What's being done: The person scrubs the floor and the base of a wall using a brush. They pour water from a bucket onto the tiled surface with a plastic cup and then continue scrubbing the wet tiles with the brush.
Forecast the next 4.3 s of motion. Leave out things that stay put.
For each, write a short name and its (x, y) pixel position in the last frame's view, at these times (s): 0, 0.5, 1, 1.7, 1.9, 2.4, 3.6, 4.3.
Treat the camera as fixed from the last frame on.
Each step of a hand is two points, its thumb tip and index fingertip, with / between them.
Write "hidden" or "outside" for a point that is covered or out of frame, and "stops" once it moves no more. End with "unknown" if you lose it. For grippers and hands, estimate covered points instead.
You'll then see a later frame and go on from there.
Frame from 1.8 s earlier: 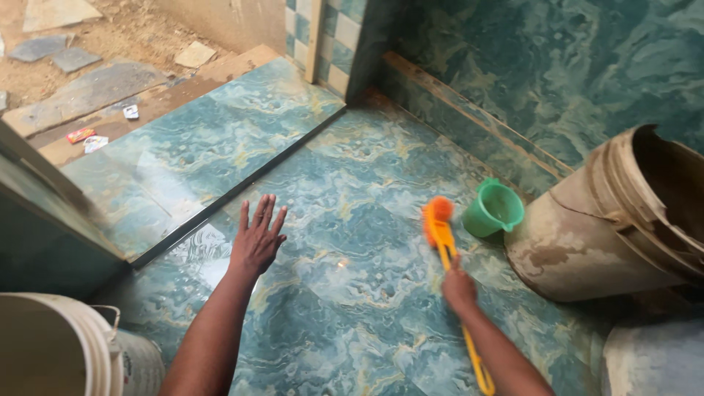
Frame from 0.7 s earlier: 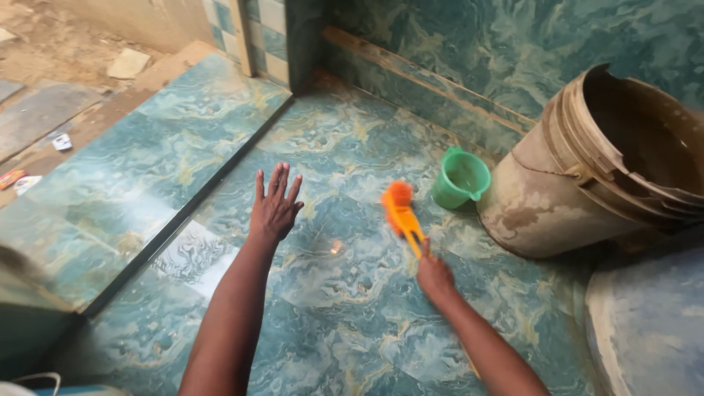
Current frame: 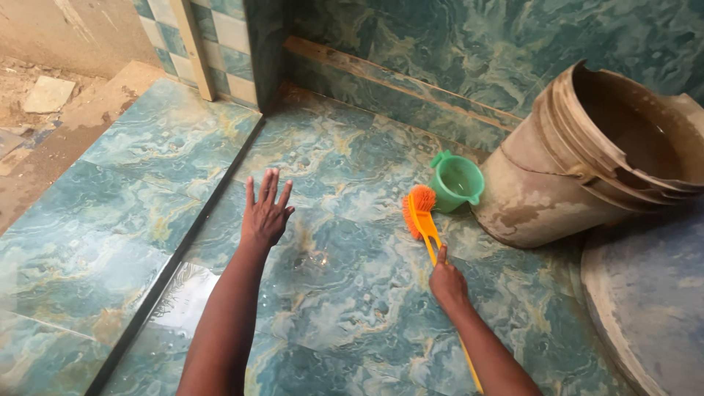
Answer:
orange long-handled scrub brush: (431, 239) (339, 259) (390, 214) (376, 197) (339, 201) (271, 255) (343, 179) (337, 222)
left hand: (293, 207)/(289, 180) (288, 203)/(274, 180) (250, 194)/(242, 164) (218, 240)/(210, 212) (213, 242)/(203, 214) (194, 240)/(182, 212) (207, 256)/(188, 230) (237, 237)/(223, 208)
right hand: (438, 272)/(445, 244) (370, 291)/(360, 256) (400, 251)/(407, 220) (383, 226)/(391, 200) (350, 229)/(354, 202) (305, 271)/(286, 246) (353, 207)/(355, 180) (360, 250)/(354, 221)

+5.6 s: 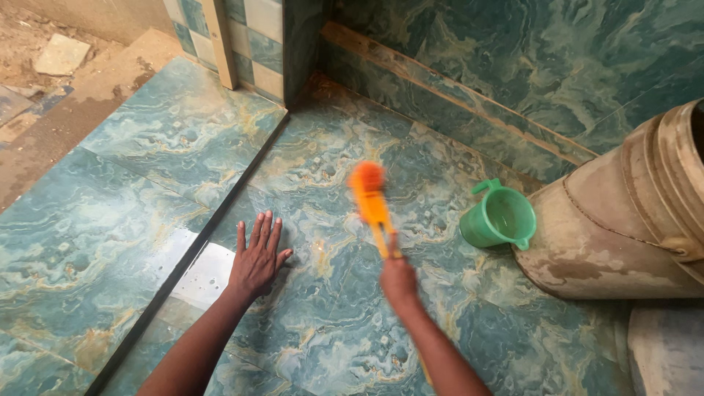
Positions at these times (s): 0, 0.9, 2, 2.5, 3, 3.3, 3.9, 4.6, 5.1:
orange long-handled scrub brush: (382, 229) (399, 174) (401, 246) (360, 261) (332, 281) (363, 273) (315, 288) (362, 213) (272, 309)
left hand: (290, 251)/(278, 219) (283, 250)/(268, 219) (228, 277)/(212, 237) (235, 283)/(224, 244) (229, 284)/(217, 245) (239, 284)/(228, 245) (231, 284)/(219, 245) (200, 289)/(184, 251) (187, 291)/(172, 252)
right hand: (391, 266)/(399, 233) (400, 206)/(415, 180) (406, 285)/(420, 253) (367, 289)/(381, 261) (352, 321)/(359, 286) (388, 306)/(388, 271) (344, 327)/(338, 288) (366, 245)/(379, 216) (311, 339)/(294, 300)

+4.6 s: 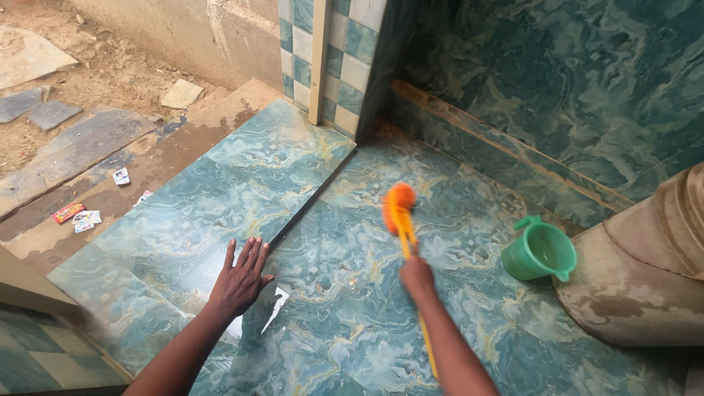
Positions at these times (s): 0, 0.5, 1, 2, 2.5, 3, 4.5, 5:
orange long-handled scrub brush: (407, 235) (324, 307) (422, 264) (410, 304) (497, 296) (404, 326) (434, 298) (490, 287)
left hand: (273, 276)/(265, 243) (262, 277)/(255, 243) (269, 283)/(265, 247) (312, 273)/(315, 240) (349, 274)/(354, 243) (361, 256)/(360, 227) (378, 307)/(364, 278) (401, 317)/(388, 286)
right hand: (409, 266)/(422, 240) (356, 340)/(344, 302) (427, 303)/(436, 283) (414, 343)/(431, 310) (493, 324)/(513, 307) (408, 362)/(423, 332) (460, 329)/(453, 292) (511, 321)/(508, 286)

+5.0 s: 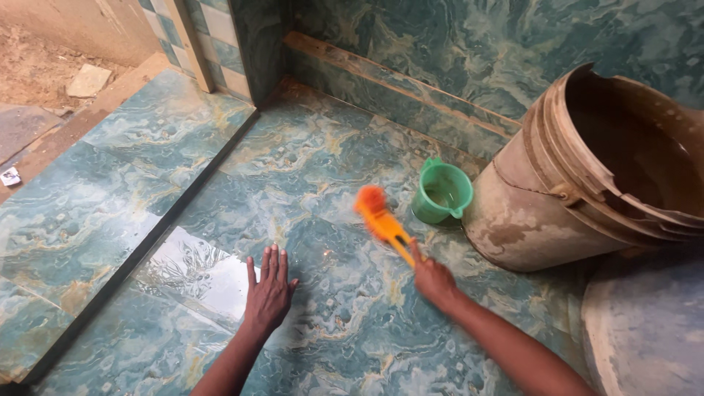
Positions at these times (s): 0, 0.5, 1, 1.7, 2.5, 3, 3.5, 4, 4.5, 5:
orange long-handled scrub brush: (400, 240) (442, 278) (368, 298) (315, 255) (316, 221) (397, 177) (314, 212) (334, 211) (402, 179) (311, 212)
left hand: (296, 279)/(280, 250) (307, 281)/(295, 252) (290, 276)/(273, 248) (229, 287)/(208, 263) (258, 271)/(237, 245) (259, 251)/(241, 225) (282, 236)/(263, 209) (269, 252)/(244, 231) (298, 264)/(276, 240) (309, 270)/(289, 242)
right hand: (421, 269)/(416, 237) (477, 306)/(459, 272) (411, 319)/(383, 291) (341, 275)/(330, 246) (336, 244)/(332, 217) (403, 203)/(414, 181) (343, 234)/(334, 209) (354, 236)/(351, 207) (410, 212)/(416, 185) (343, 235)/(330, 205)

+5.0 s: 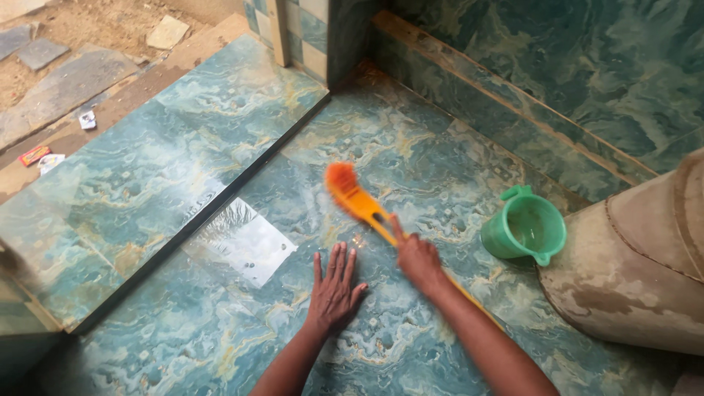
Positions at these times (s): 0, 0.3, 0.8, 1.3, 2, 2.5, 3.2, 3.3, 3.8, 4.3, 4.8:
orange long-handled scrub brush: (376, 218) (445, 185) (404, 210) (381, 204) (411, 188) (446, 198) (459, 218) (467, 203) (422, 251) (432, 184) (487, 188)
left hand: (366, 283)/(351, 249) (367, 288)/(355, 252) (368, 289)/(355, 251) (369, 295)/(364, 258) (358, 287)/(351, 252) (340, 274)/(332, 240) (357, 244)/(349, 209) (357, 244)/(349, 209) (338, 228)/(338, 197) (326, 227)/(330, 195) (330, 227)/(323, 196)
right hand: (406, 249)/(398, 215) (449, 223)/(461, 191) (422, 232)/(428, 230) (398, 237)/(399, 204) (417, 222)/(426, 194) (449, 233)/(462, 202) (473, 256)/(476, 224) (471, 244)/(483, 215) (452, 288)/(443, 250) (437, 224)/(450, 193) (480, 223)/(502, 200)

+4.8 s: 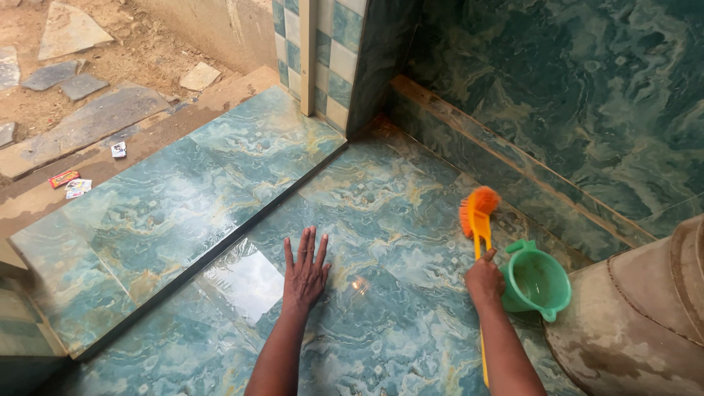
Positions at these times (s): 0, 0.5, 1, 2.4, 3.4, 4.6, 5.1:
orange long-handled scrub brush: (481, 233) (392, 271) (425, 257) (408, 227) (379, 267) (293, 294) (250, 301)
left hand: (328, 265)/(324, 234) (319, 269)/(311, 238) (330, 273)/(321, 241) (272, 284)/(259, 253) (351, 275)/(348, 235) (187, 290)/(162, 255) (174, 288)/(142, 263)
right hand: (475, 267)/(495, 246) (419, 306)/(413, 270) (429, 296)/(442, 263) (407, 269)/(419, 239) (394, 302)/(394, 272) (321, 322)/(310, 290) (276, 337)/(267, 301)

